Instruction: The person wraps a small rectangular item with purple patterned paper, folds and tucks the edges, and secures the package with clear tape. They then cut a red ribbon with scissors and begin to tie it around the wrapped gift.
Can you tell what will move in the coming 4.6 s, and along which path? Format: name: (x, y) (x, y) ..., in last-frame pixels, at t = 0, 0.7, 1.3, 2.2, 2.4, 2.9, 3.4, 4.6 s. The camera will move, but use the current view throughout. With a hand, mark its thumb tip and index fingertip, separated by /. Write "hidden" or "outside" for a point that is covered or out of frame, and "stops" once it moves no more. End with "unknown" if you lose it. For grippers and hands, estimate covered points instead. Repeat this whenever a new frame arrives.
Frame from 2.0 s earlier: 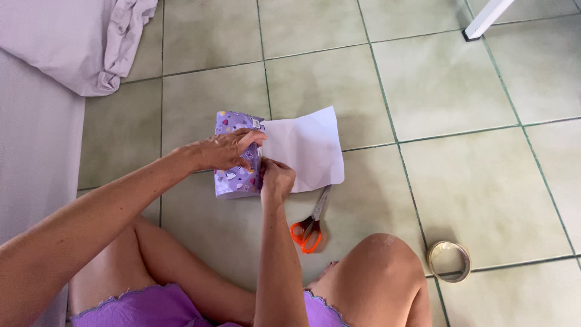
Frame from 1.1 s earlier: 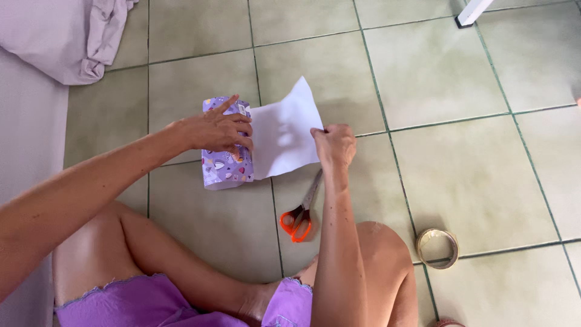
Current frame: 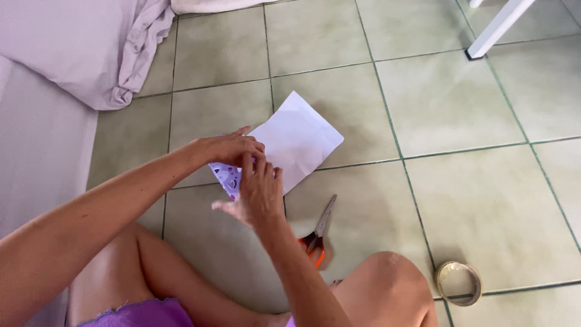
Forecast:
small box in purple patterned wrapping paper: (250, 162) (238, 163) (248, 169) (248, 170) (251, 172) (249, 174) (244, 173) (250, 171)
left hand: (253, 170)/(264, 166) (210, 218)/(238, 170) (231, 190)/(248, 159) (224, 193)/(250, 151) (224, 187)/(251, 154) (228, 189)/(262, 165) (220, 184)/(249, 141) (239, 163)/(263, 155)
right hand: (225, 200)/(253, 154) (237, 195)/(254, 152) (282, 119)/(293, 112) (264, 148)/(270, 132) (281, 159)/(279, 151) (270, 163)/(273, 157) (254, 160)/(250, 146) (279, 174)/(304, 157)

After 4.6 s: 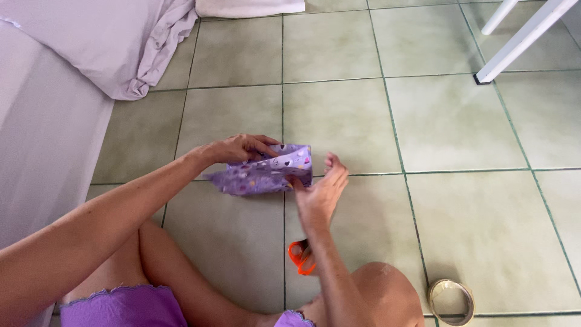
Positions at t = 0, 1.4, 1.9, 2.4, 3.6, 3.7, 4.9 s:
small box in purple patterned wrapping paper: (266, 171) (273, 165) (274, 165) (276, 164) (277, 166) (272, 166) (272, 170)
left hand: (255, 163)/(280, 157) (232, 124)/(246, 135) (240, 137)/(234, 141) (241, 153)/(237, 147) (273, 171)/(266, 144) (285, 183)/(277, 151) (282, 173)/(292, 154)
right hand: (294, 176)/(320, 161) (309, 155)/(316, 163) (311, 157)/(317, 163) (311, 158)/(318, 169) (310, 162)/(307, 168) (309, 167)/(306, 172) (300, 201)/(296, 208)

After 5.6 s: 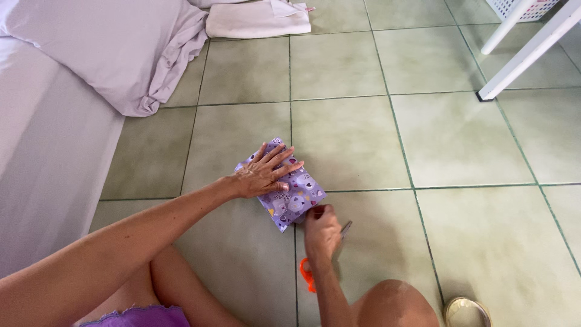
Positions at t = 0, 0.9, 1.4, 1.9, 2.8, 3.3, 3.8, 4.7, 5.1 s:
small box in purple patterned wrapping paper: (283, 188) (284, 190) (286, 186) (275, 176) (277, 185) (278, 188) (271, 183) (277, 183) (278, 188)
left hand: (288, 191)/(302, 166) (289, 192)/(302, 168) (291, 181)/(304, 162) (273, 157)/(269, 150) (247, 191)/(256, 172) (246, 176)/(249, 176) (250, 177)/(245, 178) (258, 212)/(271, 187) (255, 207)/(271, 185)
right hand: (312, 209)/(317, 211) (315, 238)/(312, 214) (302, 195)/(303, 196) (295, 183)/(294, 182) (292, 205)/(298, 205) (303, 198)/(329, 189) (299, 195)/(301, 178) (275, 202)/(272, 189) (388, 248)/(401, 265)

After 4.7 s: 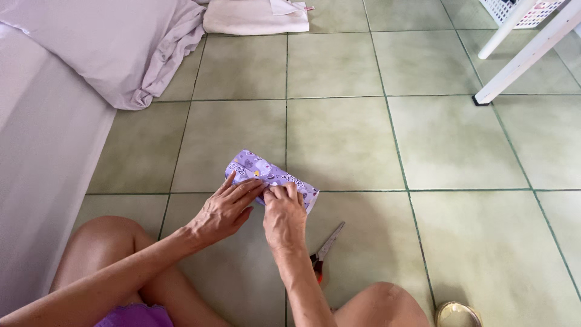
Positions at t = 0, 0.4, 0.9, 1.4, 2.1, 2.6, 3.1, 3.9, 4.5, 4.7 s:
right hand: (268, 201)/(266, 188) (379, 251)/(392, 268) (384, 285)/(396, 302) (320, 216)/(328, 215) (268, 180)/(271, 188) (268, 177)/(269, 186) (266, 180)/(265, 188) (263, 185)/(273, 195) (276, 190)/(314, 198) (306, 188)/(329, 194)

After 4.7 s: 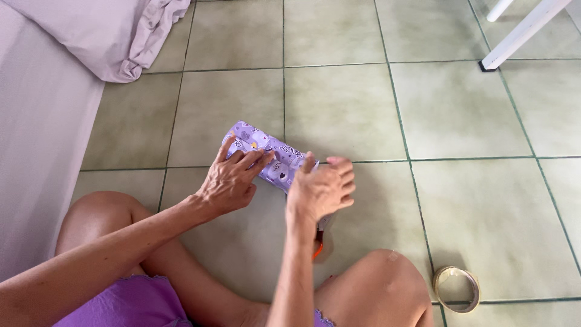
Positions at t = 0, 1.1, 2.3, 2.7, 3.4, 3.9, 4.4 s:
small box in purple patterned wrapping paper: (270, 157) (271, 161) (262, 169) (257, 167) (262, 160) (267, 155) (266, 146)
left hand: (247, 184)/(269, 153) (249, 168)/(280, 147) (245, 196)/(254, 152) (238, 194)/(239, 138) (242, 185)/(254, 140) (247, 163)/(244, 134) (257, 170)/(261, 139)
right hand: (308, 156)/(332, 163) (272, 198)/(277, 195) (248, 198)/(287, 148) (249, 199)/(285, 147) (247, 184)/(297, 141) (254, 178)/(305, 136) (257, 169)/(296, 130)

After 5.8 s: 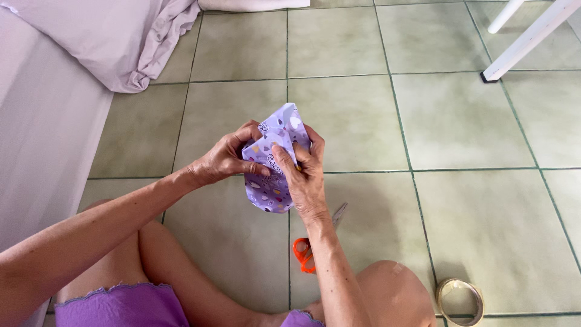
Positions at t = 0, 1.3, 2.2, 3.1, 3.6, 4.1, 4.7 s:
small box in purple patterned wrapping paper: (274, 162) (271, 176) (274, 182) (265, 184) (261, 184) (261, 171) (258, 173)
left hand: (266, 174)/(261, 152) (261, 195)/(273, 169) (263, 202)/(276, 176) (257, 197)/(273, 161) (254, 191)/(260, 137) (256, 179)/(261, 150) (251, 187)/(257, 161)
right hand: (276, 151)/(275, 145) (273, 148)/(277, 144) (288, 131)/(288, 131) (277, 148)/(275, 145) (269, 164)/(263, 153) (265, 159)/(268, 156) (268, 194)/(271, 158)

